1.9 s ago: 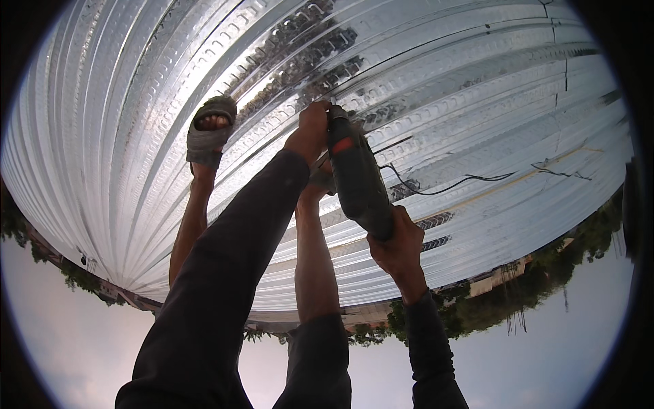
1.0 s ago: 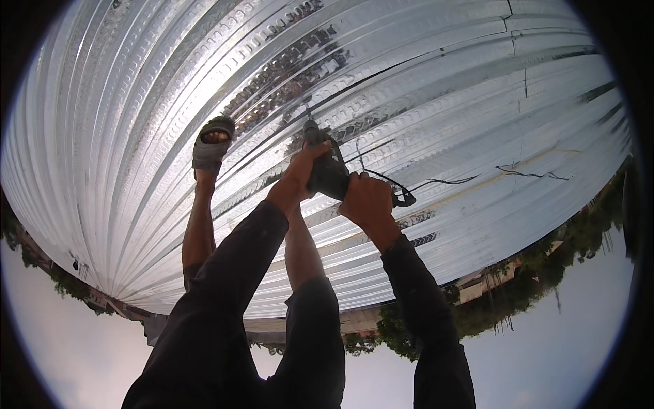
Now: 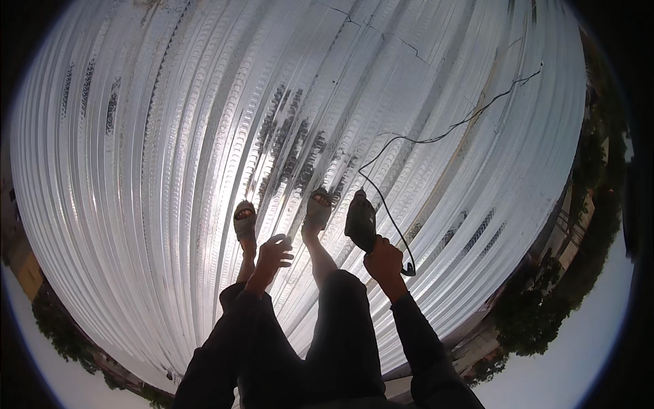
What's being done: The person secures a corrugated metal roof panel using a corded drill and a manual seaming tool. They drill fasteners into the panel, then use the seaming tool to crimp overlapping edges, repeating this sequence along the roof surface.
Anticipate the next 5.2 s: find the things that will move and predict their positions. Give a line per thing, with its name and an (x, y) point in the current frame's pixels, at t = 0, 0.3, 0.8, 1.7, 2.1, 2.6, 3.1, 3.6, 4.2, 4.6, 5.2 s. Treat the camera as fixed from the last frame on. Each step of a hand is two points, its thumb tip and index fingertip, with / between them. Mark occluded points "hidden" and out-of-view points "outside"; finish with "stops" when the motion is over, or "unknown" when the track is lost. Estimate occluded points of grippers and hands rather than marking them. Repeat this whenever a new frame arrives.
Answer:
dark corded drill with red band: (361, 221) (404, 272) (373, 332) (375, 272) (443, 216) (522, 109) (504, 58) (491, 27) outside outside outside
left hand: (285, 239)/(288, 238) (202, 292)/(202, 290) unknown
right hand: (371, 255)/(377, 245) (402, 298)/(402, 294) (364, 343)/(371, 337) (362, 291)/(365, 291) (440, 233)/(437, 235) (520, 127)/(518, 134) (508, 66)/(510, 74) (502, 29)/(503, 35) outside outside outside

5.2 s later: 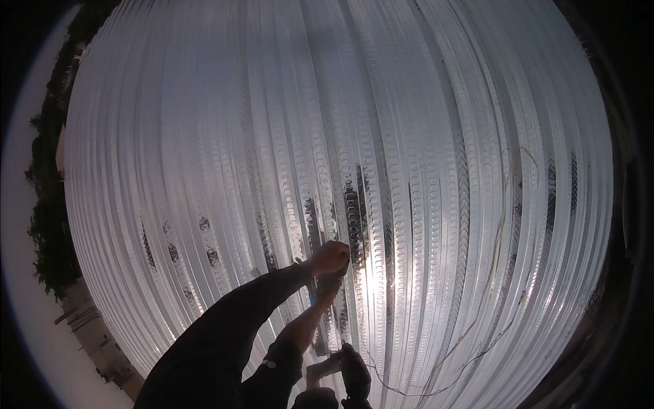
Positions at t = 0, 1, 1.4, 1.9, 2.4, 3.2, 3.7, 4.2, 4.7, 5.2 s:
dark corded drill with red band: (355, 373) outside outside outside outside outside outside outside outside outside
left hand: (347, 257)/(347, 256) outside outside outside outside outside outside outside outside outside
right hand: (354, 382)/(360, 381) outside outside outside outside outside outside outside outside outside

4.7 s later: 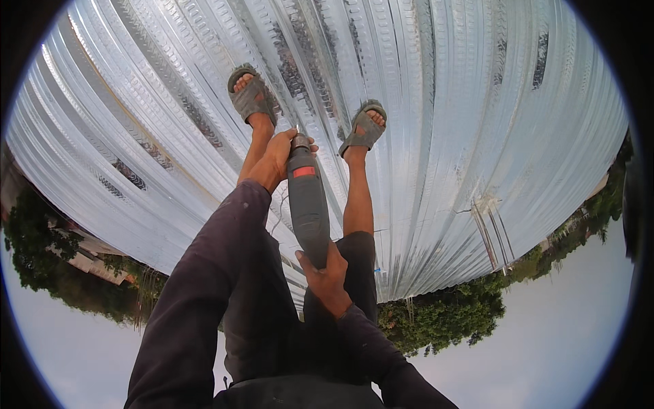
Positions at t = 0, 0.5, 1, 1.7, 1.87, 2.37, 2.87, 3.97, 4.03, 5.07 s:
dark corded drill with red band: (308, 202) (321, 118) (319, 103) (305, 89) (309, 87) (307, 87) (311, 87) (331, 138) (336, 162) (303, 290)
small metal screw: (297, 130) (302, 61) (301, 55) (293, 46) (295, 45) (295, 42) (297, 49) hidden hidden hidden
left hand: (293, 130)/(308, 140) (299, 64)/(315, 68) (298, 57)/(313, 59) (321, 86)/(300, 87) (322, 87)/(299, 86) (316, 83)/(305, 85) (310, 81)/(313, 84) (294, 150)/(294, 156) (264, 163)/(263, 163) (379, 264)/(366, 246)
right hand: (297, 254)/(316, 237) (323, 159)/(337, 140) (317, 138)/(332, 119) (314, 132)/(326, 127) (317, 128)/(327, 127) (324, 126)/(331, 122) (340, 115)/(343, 107) (348, 172)/(353, 158) (345, 198)/(354, 188) (300, 290)/(292, 285)

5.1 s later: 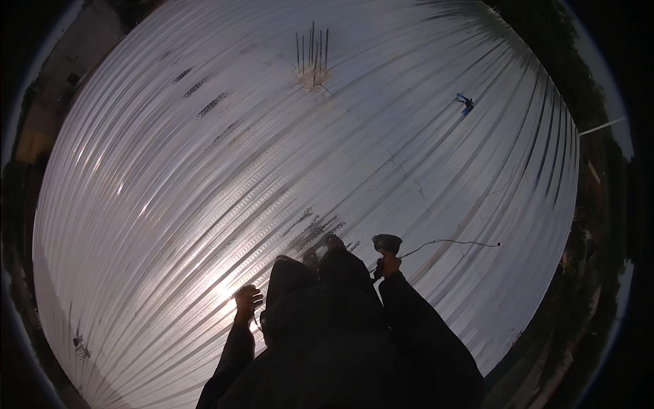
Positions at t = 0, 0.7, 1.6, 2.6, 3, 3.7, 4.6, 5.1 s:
dark corded drill with red band: (386, 245) (381, 289) (404, 188) (434, 152) (453, 162) (493, 195) (515, 204) (524, 208)
left hand: (249, 287)/(254, 286) (249, 281)/(249, 276) (325, 73)/(320, 78) (428, 53)/(424, 57) (453, 63)/(448, 63) (509, 116)/(507, 118) (511, 105)/(506, 105) (540, 127)/(537, 127)
right hand: (381, 250)/(380, 257) (376, 293)/(376, 299) (395, 188)/(398, 200) (428, 143)/(425, 155) (448, 151)/(445, 163) (494, 193)/(489, 195) (515, 193)/(512, 197) (524, 201)/(520, 208)

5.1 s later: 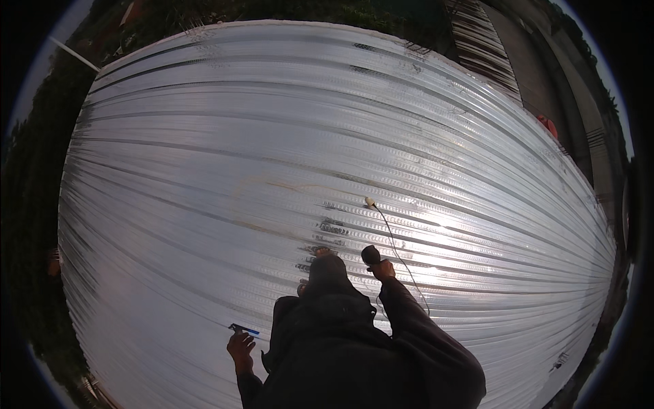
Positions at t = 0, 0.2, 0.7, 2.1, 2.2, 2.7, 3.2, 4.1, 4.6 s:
dark corded drill with red band: (371, 256) (370, 246) (363, 258) hidden hidden (292, 309) (285, 325) (316, 338) (309, 329)
left hand: (241, 334)/(241, 330) (222, 336)/(223, 333) (267, 354)/(261, 350) (317, 398)/(319, 394) (314, 395)/(316, 392) (306, 400)/(309, 398) (272, 369)/(273, 369) (242, 343)/(238, 346) (240, 343)/(242, 346)
right hand: (367, 269)/(379, 269) (363, 258)/(375, 257) (359, 270)/(369, 266) (316, 301)/(326, 290) (315, 304)/(323, 294) (300, 314)/(305, 311) (294, 335)/(296, 333) (316, 351)/(323, 348) (313, 347)/(317, 341)

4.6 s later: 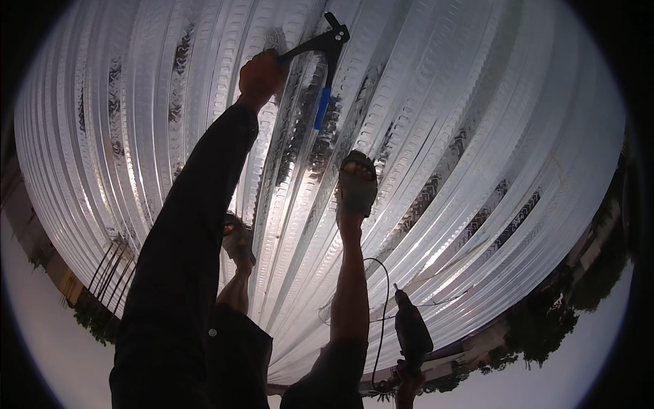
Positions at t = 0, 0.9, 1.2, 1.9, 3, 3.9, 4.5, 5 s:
dark corded drill with red band: (412, 330) (340, 334) (337, 332) (290, 308) (277, 292) (276, 280) (272, 289) (270, 290)
blue-handled seaming tool: (319, 54) (237, 227) (242, 246) (247, 262) (244, 275) stops
left hand: (289, 62)/(275, 63) (212, 238)/(210, 232) (223, 257)/(220, 253) (235, 268)/(227, 262) (279, 294)/(281, 278) (278, 281)/(278, 277) (274, 282)/(278, 281) (270, 285)/(275, 289)
right hand: (400, 369)/(404, 361) (335, 354)/(342, 350) (332, 350)/(338, 347) (295, 318)/(303, 315) (279, 305)/(289, 299) (289, 287)/(292, 295) (278, 307)/(278, 293) (278, 305)/(283, 296)

